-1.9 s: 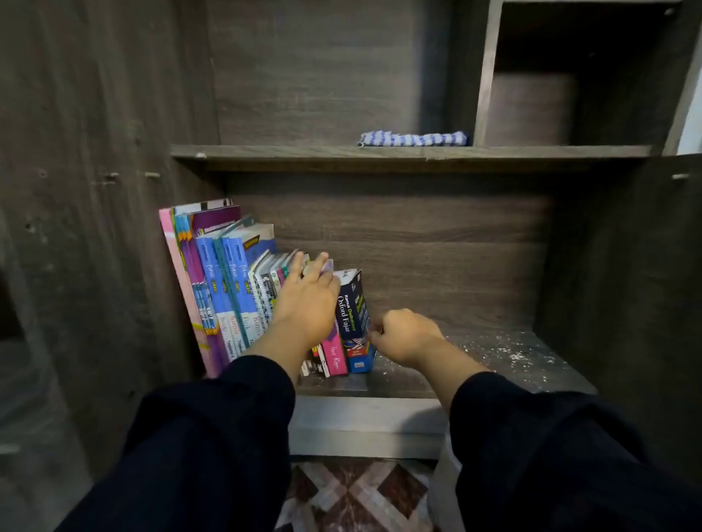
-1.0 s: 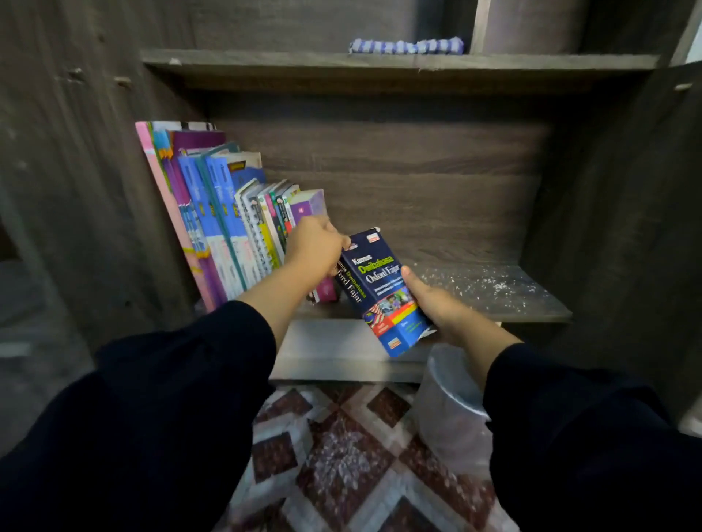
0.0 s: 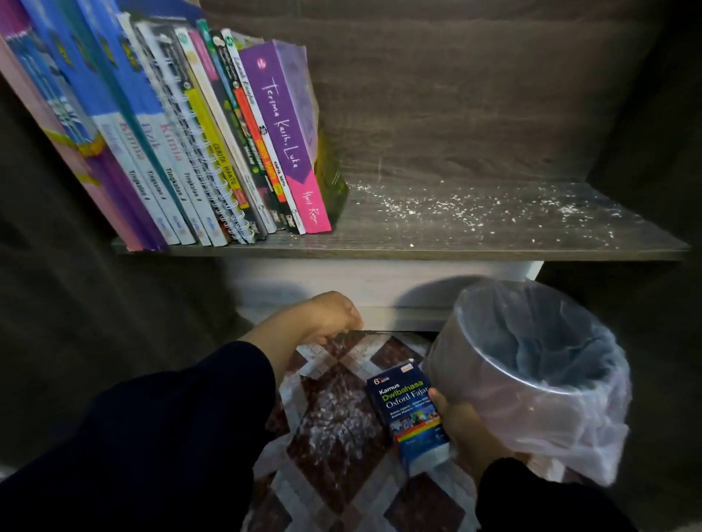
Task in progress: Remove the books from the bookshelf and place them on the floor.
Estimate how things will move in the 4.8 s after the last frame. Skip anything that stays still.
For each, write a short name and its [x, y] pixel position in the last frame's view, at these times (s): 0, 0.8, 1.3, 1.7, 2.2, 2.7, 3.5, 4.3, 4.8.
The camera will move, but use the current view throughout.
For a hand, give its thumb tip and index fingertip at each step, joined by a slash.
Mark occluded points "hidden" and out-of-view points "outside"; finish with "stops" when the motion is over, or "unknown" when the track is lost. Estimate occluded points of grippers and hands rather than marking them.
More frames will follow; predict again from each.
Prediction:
dark blue Oxford dictionary: [409, 417] [430, 474] [430, 474] [430, 474] [430, 474] hidden hidden hidden hidden
purple and green novel: [294, 139] [294, 139] [362, 138] [380, 337] [406, 393] [411, 416] [443, 471] stops
bunch of comics with lime-green cover: [257, 137] [257, 137] [257, 137] [257, 137] [257, 137] [257, 137] [257, 137] [321, 147] [360, 308]
left hand: [360, 322]/[361, 325] [291, 62]/[259, 10] [306, 45]/[291, 42] [287, 283]/[298, 294] [341, 274]/[337, 294] [341, 270]/[338, 286] [259, 63]/[223, 25] [282, 80]/[253, 79] [281, 284]/[289, 296]
right hand: [427, 393]/[426, 420] [397, 322]/[388, 329] [418, 213]/[399, 254] [440, 345]/[413, 340] [424, 396]/[422, 402] [435, 407]/[434, 415] [326, 206]/[319, 212] [382, 175]/[363, 250] [415, 358]/[405, 363]

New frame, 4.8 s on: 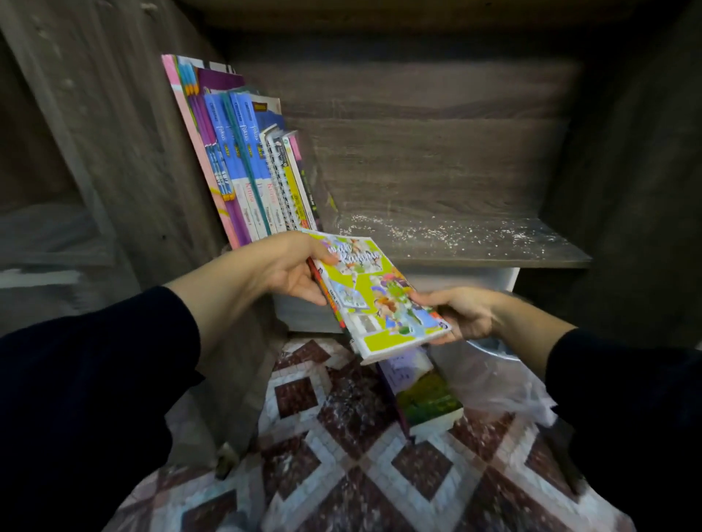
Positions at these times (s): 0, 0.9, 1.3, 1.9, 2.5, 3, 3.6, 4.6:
bunch of comics with lime-green cover: [375, 294] [406, 353] [414, 368] [431, 402] stops
bunch of books with dark Thailand cover: [310, 181] [310, 181] [310, 181] [310, 181] [329, 215] [382, 234] [397, 356] [409, 367]

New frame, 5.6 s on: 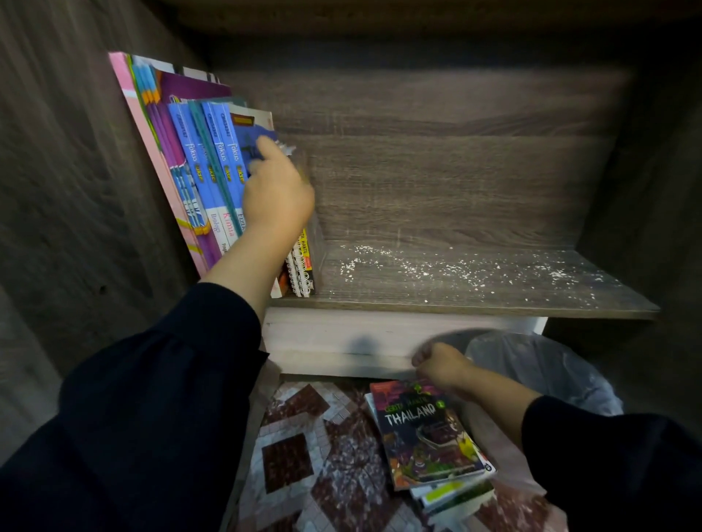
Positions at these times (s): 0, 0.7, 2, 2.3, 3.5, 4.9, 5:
yellow spiral-bound Cerita Hantu books: [302, 243] [394, 361] [423, 429] stops
blue and white Fokus Kimia textbooks: [233, 170] [233, 170] [233, 170] [233, 170] [265, 184] [321, 471] [320, 459]
left hand: [296, 178]/[268, 145] [323, 290]/[317, 279] [374, 364]/[364, 363] [316, 277]/[323, 273] [272, 194]/[252, 200] [256, 463]/[270, 477] [264, 450]/[279, 457]
right hand: [420, 373]/[416, 373] [450, 325]/[407, 354] [455, 420]/[458, 417] [416, 366]/[405, 349] [331, 278]/[322, 301] [365, 471]/[360, 481] [356, 460]/[355, 467]

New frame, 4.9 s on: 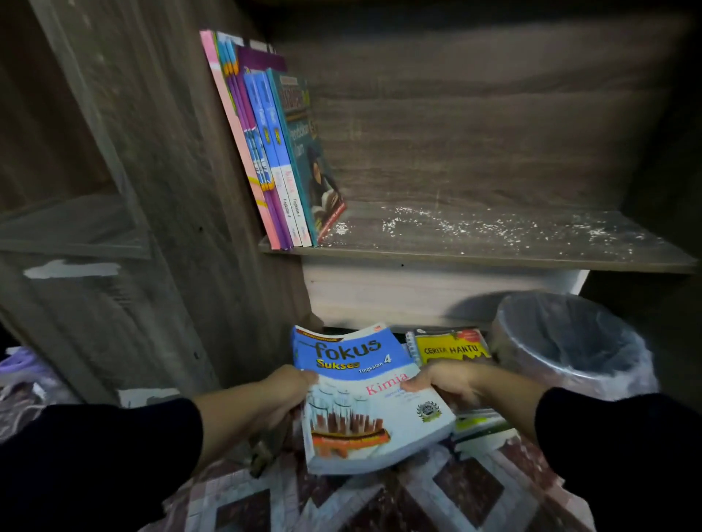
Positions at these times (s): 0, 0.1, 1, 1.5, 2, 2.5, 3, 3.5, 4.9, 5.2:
blue and white Fokus Kimia textbooks: [364, 395] [362, 389] [366, 405] stops
bunch of textbooks with teal Pendidikan Islam cover: [298, 159] [298, 159] [298, 159] [298, 159] [307, 158] [330, 137] [360, 227] [370, 350] [361, 396] [361, 395]
left hand: [316, 376]/[326, 388] [320, 370]/[332, 376] [330, 339]/[333, 336] [293, 157]/[275, 150] [321, 152]/[278, 144] [314, 119]/[296, 126] [306, 209]/[310, 207] [305, 334]/[311, 336] [333, 350]/[333, 351] [284, 208]/[287, 210]
right hand: [403, 392]/[398, 400] [395, 386]/[394, 392] [389, 356]/[392, 347] [416, 290]/[411, 291] [396, 308]/[388, 306] [415, 248]/[368, 283] [491, 223]/[411, 258] [440, 360]/[428, 376] [383, 376]/[381, 359] [387, 295]/[377, 290]

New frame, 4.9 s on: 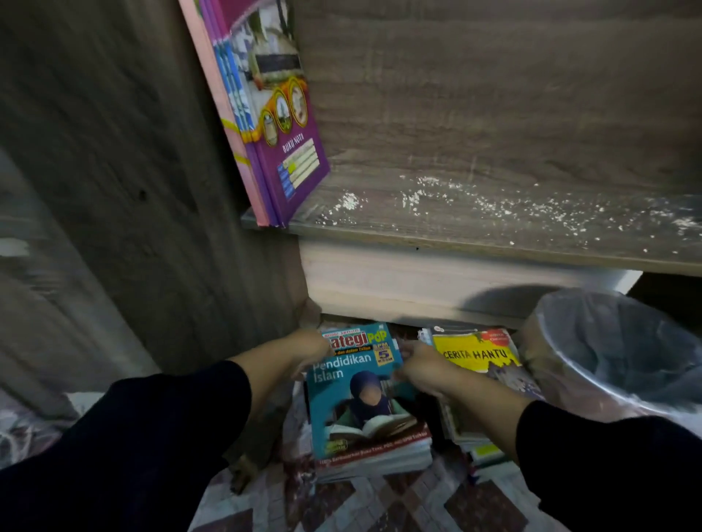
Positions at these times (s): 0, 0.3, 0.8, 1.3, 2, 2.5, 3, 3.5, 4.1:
bunch of purple notebooks: [271, 104] [271, 104] [271, 104] [288, 70] [344, 95] [356, 294] [367, 374] [362, 373] [381, 321]
large pink book: [225, 115] [225, 115] [225, 115] [225, 115] [225, 115] [225, 115] [225, 115] [225, 115] [232, 55]
left hand: [332, 351]/[332, 350] [270, 165]/[276, 169] [257, 94]/[201, 53] [289, 55]/[247, 67] [294, 14]/[295, 12] [250, 260]/[246, 262] [282, 343]/[289, 356] [311, 360]/[325, 359] [233, 146]/[216, 142]
right hand: [393, 387]/[391, 362] [409, 294]/[396, 287] [394, 216]/[382, 207] [400, 212]/[391, 202] [487, 158]/[410, 206] [459, 323]/[452, 343] [437, 377]/[439, 377] [409, 373]/[413, 377] [350, 272]/[341, 265]

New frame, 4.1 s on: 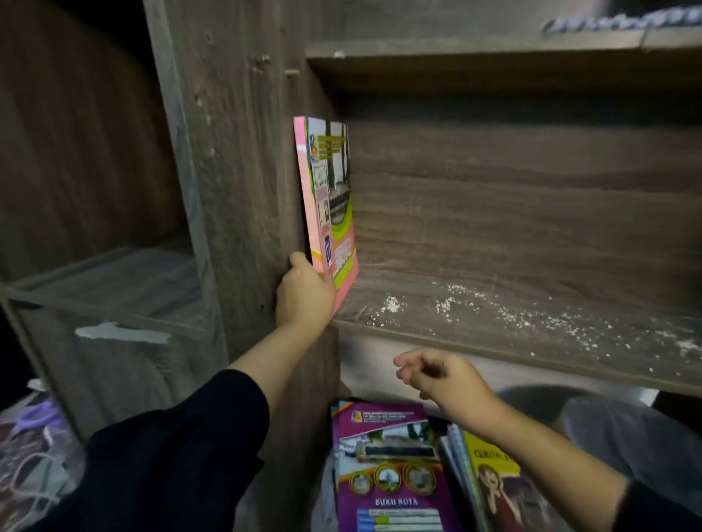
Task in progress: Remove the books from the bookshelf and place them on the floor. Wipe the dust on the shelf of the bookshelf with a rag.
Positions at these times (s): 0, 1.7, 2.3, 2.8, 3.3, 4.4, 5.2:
large pink book: [328, 214] outside [398, 473] [420, 510] [420, 510] hidden hidden
blue and white checked rag: [623, 21] [623, 21] [623, 21] [623, 21] [623, 21] [623, 21] [595, 34]
left hand: [320, 271]/[306, 265] [352, 515]/[367, 527] unknown
right hand: [401, 372]/[395, 367] [534, 530]/[517, 524] [459, 482]/[459, 479] [472, 441]/[468, 440] [534, 396]/[526, 398] [557, 307]/[548, 302] outside

